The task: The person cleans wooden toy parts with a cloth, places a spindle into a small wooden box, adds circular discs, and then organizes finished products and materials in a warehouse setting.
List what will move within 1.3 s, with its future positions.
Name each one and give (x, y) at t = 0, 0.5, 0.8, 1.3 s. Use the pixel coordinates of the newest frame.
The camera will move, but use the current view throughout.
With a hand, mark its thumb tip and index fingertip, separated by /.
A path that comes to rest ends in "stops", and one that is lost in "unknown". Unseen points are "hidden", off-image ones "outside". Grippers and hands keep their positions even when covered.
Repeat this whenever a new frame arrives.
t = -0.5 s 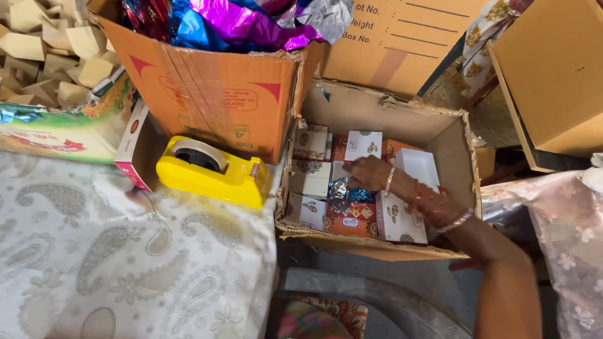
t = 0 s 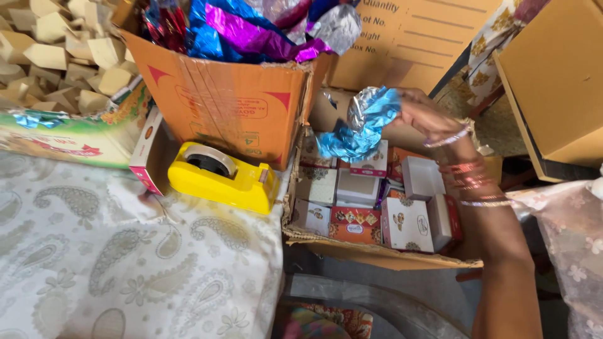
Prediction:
blue and silver foil wrapper: (360, 124) (306, 172) (284, 208) (241, 174)
right hand: (392, 97)/(377, 102) (358, 142)/(340, 144) (322, 164)/(297, 154) (295, 91)/(282, 96)

